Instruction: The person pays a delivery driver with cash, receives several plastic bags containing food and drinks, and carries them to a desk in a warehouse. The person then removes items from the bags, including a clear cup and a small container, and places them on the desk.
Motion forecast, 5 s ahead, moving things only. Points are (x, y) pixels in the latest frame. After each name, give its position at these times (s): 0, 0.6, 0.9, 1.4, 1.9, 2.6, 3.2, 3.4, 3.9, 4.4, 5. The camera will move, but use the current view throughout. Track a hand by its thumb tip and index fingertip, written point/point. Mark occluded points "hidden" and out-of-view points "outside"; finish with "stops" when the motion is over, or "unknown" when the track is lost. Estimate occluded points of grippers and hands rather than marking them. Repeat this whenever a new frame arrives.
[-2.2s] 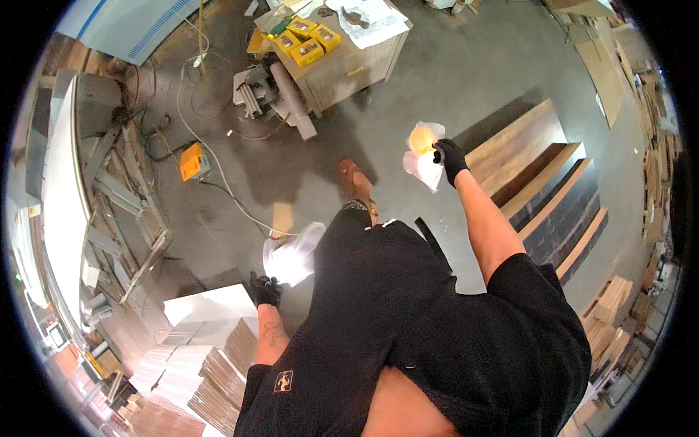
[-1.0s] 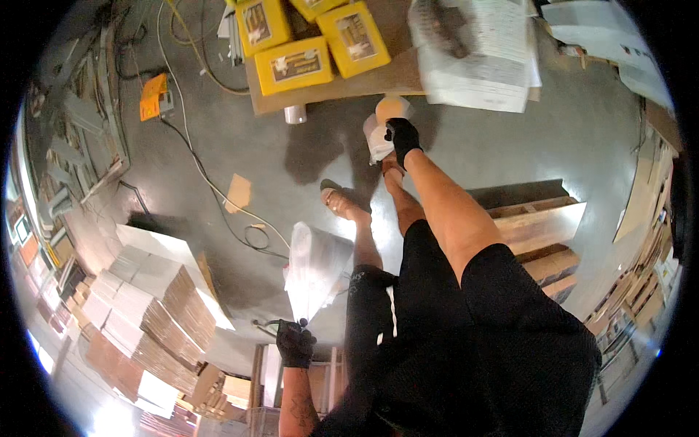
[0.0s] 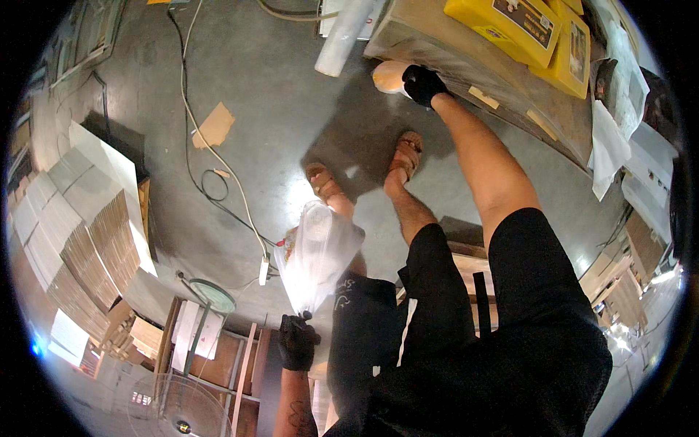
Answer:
small plastic bag with orange-filled container: (391, 78) (405, 100) (435, 134) (445, 107) (421, 164) (478, 268) (429, 99) (426, 85) (423, 85) (428, 89) (428, 89)
plastic bag with red and yellow cartoon print: (299, 264) (302, 258) (304, 252) (293, 247) (292, 251) (283, 248) (282, 259) (283, 258) (280, 243) (284, 238) (285, 247)
white plastic drink bag with orange logo: (324, 245) (340, 248) (345, 248) (336, 249) (338, 257) (332, 251) (323, 253) (321, 251) (325, 238) (330, 234) (331, 244)
wooden desk drawer: (535, 120) (535, 120) (499, 102) (490, 103) (457, 130) (444, 127) stops
left hand: (292, 322)/(301, 327) (304, 323)/(308, 326) (282, 313)/(297, 321) (268, 309)/(285, 318) (271, 308)/(285, 317) (276, 306)/(288, 306) (276, 307)/(287, 307) (279, 307)/(290, 306) (271, 297)/(282, 304) (272, 293)/(284, 299) (276, 296)/(289, 301)
right hand: (409, 85)/(408, 83) (425, 103)/(421, 101) (473, 107)/(468, 103) (486, 106)/(479, 107) (457, 168)/(450, 170) (487, 332)/(492, 313) (457, 119)/(462, 114) (453, 104)/(454, 96) (449, 110)/(456, 84) (444, 104)/(461, 81) (424, 191)/(434, 166)

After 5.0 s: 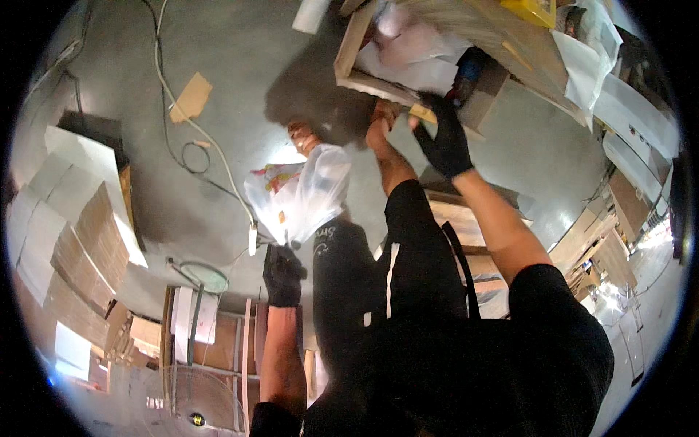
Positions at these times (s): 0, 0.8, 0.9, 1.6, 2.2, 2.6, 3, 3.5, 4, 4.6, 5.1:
plastic bag with red and yellow cartoon print: (275, 194) (276, 173) (275, 172) (322, 180) (361, 162) (328, 170) (303, 180) (352, 197) (486, 98) (432, 70) (432, 70)
white plastic drink bag with orange logo: (322, 186) (320, 161) (321, 159) (412, 165) (488, 142) (472, 151) (505, 150) (555, 202) (546, 211) (569, 217) (573, 239)
left hand: (271, 247)/(285, 251) (256, 242)/(284, 253) (254, 242)/(283, 253) (247, 267)/(273, 276) (310, 298)/(296, 297) (288, 325)/(279, 334) (298, 348)/(292, 327) outside (611, 281)/(577, 285) (477, 54)/(479, 93) (531, 246)/(530, 228)
right hand: (412, 122)/(420, 97) (325, 239)/(313, 229) (324, 241)/(311, 233) (400, 260)/(409, 244) (509, 225)/(510, 230) (503, 205)/(493, 211) (550, 204)/(532, 216) (569, 237)/(557, 245) (559, 247)/(549, 253) (570, 254)/(557, 256) (558, 298)/(546, 280)

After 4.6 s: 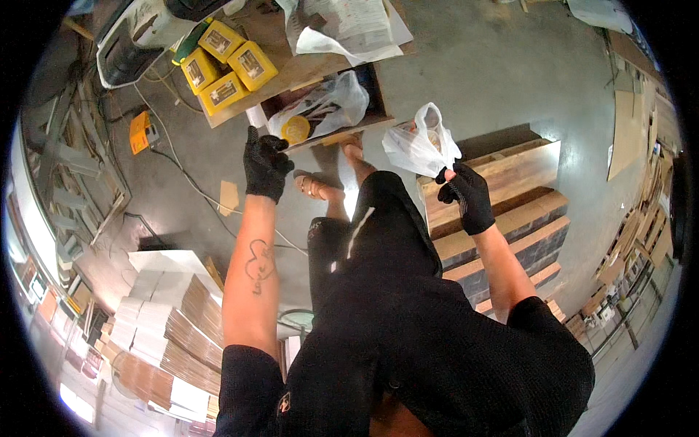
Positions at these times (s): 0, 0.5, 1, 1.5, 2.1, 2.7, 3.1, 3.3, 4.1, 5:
white plastic drink bag with orange logo: (421, 144) (389, 170) (278, 263) (218, 339) (226, 350) (231, 362) (241, 358) (244, 368) (240, 318) (236, 323)
lidded cup of dark drink in clear sleeve: hidden hidden (282, 242) (232, 300) (238, 317) (256, 250) (253, 255) (259, 256) (327, 92) (272, 63)
left hand: (260, 134)/(276, 147) (338, 200)/(343, 188) (254, 309)/(243, 276) (231, 382)/(206, 360) (237, 381)/(223, 376) (251, 380)/(231, 372) (246, 376)/(240, 362) (234, 385)/(224, 356) (242, 360)/(229, 332) (225, 372)/(228, 343)
right hand: (451, 172)/(443, 181) (404, 223)/(402, 212) (333, 271)/(334, 264) (256, 325)/(261, 302) (241, 328)/(244, 308) (252, 292)/(245, 259) (252, 300)/(232, 259) (261, 304)/(252, 252) (316, 136)/(342, 66) (238, 125)/(243, 43)

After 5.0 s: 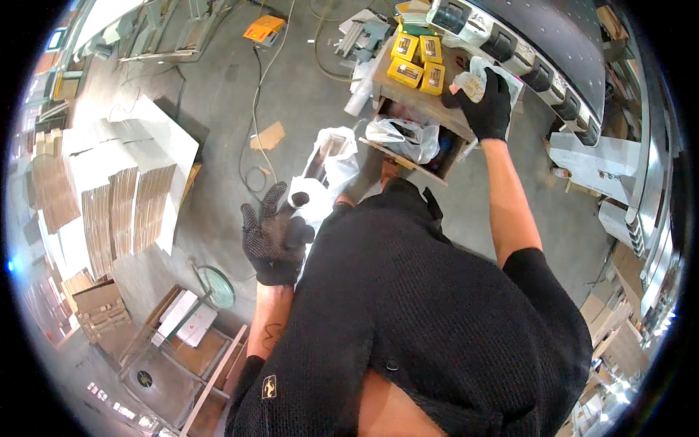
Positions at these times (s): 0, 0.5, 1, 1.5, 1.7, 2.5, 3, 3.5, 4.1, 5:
white plastic drink bag with orange logo: (327, 173) (313, 178) (274, 201) (199, 212) (175, 212) (199, 191) (255, 184) (318, 202) (319, 204) (297, 215)
left hand: (246, 206)/(281, 186) (244, 219)/(265, 196) (268, 235)/(266, 223) (183, 258)/(192, 234) (162, 274)/(172, 244) (158, 269)/(185, 239) (220, 215)/(245, 196) (252, 226)/(281, 212) (275, 234)/(274, 218) (233, 252)/(257, 220)
right hand: (450, 94)/(482, 76) (351, 143)/(356, 128) (289, 175)/(285, 167) (223, 169)/(223, 162) (198, 168)/(198, 159) (253, 152)/(256, 132) (249, 231)/(251, 211) (404, 161)/(411, 159) (433, 155)/(440, 154) (429, 167)/(432, 168)

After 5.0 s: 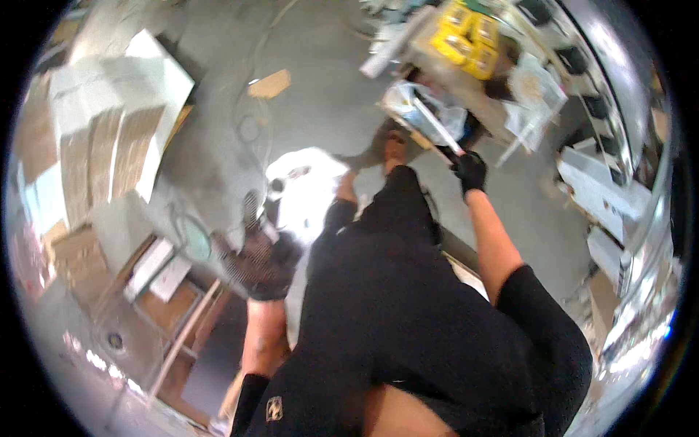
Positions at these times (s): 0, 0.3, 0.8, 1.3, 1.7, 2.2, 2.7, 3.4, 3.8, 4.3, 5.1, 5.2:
white plastic drink bag with orange logo: (305, 191) (285, 197) (303, 198) (297, 209) (292, 197) (283, 214) (284, 225) (287, 228) (295, 200) (320, 178) (319, 184) (326, 185)
wrapped drinking straws: (437, 125) (401, 189) (310, 194) (359, 190) (367, 135) (335, 126) (292, 147) (277, 150) (282, 162) (379, 146) (486, 137) (485, 147)
left hand: (214, 233)/(250, 192) (204, 244)/(256, 191) (197, 239)/(256, 164) (180, 258)/(236, 181) (162, 258)/(215, 190) (157, 275)/(212, 190) (147, 267)/(206, 176) (131, 286)/(169, 165) (133, 275)/(181, 158) (152, 273)/(214, 145) (191, 232)/(251, 166) (200, 232)/(260, 172)
right hand: (456, 155)/(457, 156) (481, 196)/(487, 195) (341, 192)/(355, 164) (404, 177)/(412, 148) (457, 101)/(462, 94) (415, 76)/(392, 53) (328, 106)/(326, 78) (289, 160)/(277, 136) (292, 139)/(282, 122) (279, 160)/(286, 143) (535, 160)/(531, 151) (498, 157)/(502, 155)

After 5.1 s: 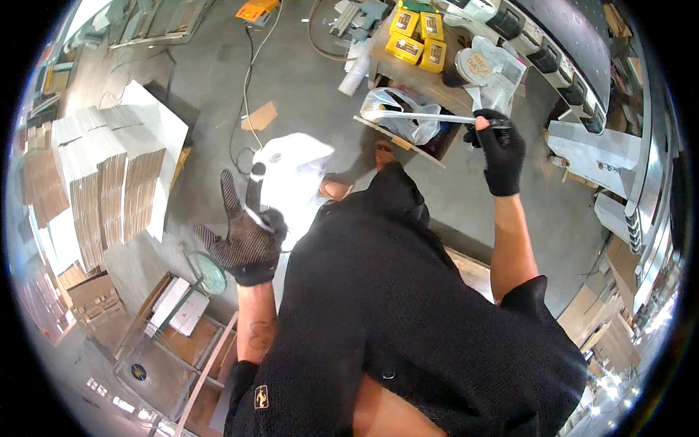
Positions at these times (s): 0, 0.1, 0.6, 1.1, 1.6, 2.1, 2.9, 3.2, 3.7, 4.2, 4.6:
white plastic drink bag with orange logo: (291, 180) (298, 181) (311, 199) (319, 184) (328, 176) (319, 195) (267, 194) (204, 209) (152, 201) (120, 148) (103, 104)
wooden desk drawer: (411, 123) (411, 123) (411, 123) (411, 123) (409, 127) (415, 112) (380, 102) (380, 102) (380, 102) hidden hidden
wrapped drinking straws: (428, 117) (447, 131) (412, 118) hidden hidden hidden hidden hidden hidden hidden hidden
left hand: (196, 226)/(238, 174) (203, 226)/(246, 179) (217, 239)/(248, 203) (236, 225)/(268, 196) (273, 217)/(277, 199) (281, 240)/(277, 212) (231, 234)/(232, 196) (168, 258)/(173, 204) (110, 224)/(124, 182) (97, 193)/(114, 166) (89, 143)/(104, 128)
right hand: (478, 123)/(475, 118) (460, 136)/(465, 135) (420, 123)/(420, 121) (414, 168)/(421, 162) (393, 149)/(390, 147) (409, 125)/(406, 123) (377, 158)/(376, 150) (286, 131)/(280, 115) (155, 187)/(149, 164) (117, 114)/(120, 111) (106, 73)/(110, 70)

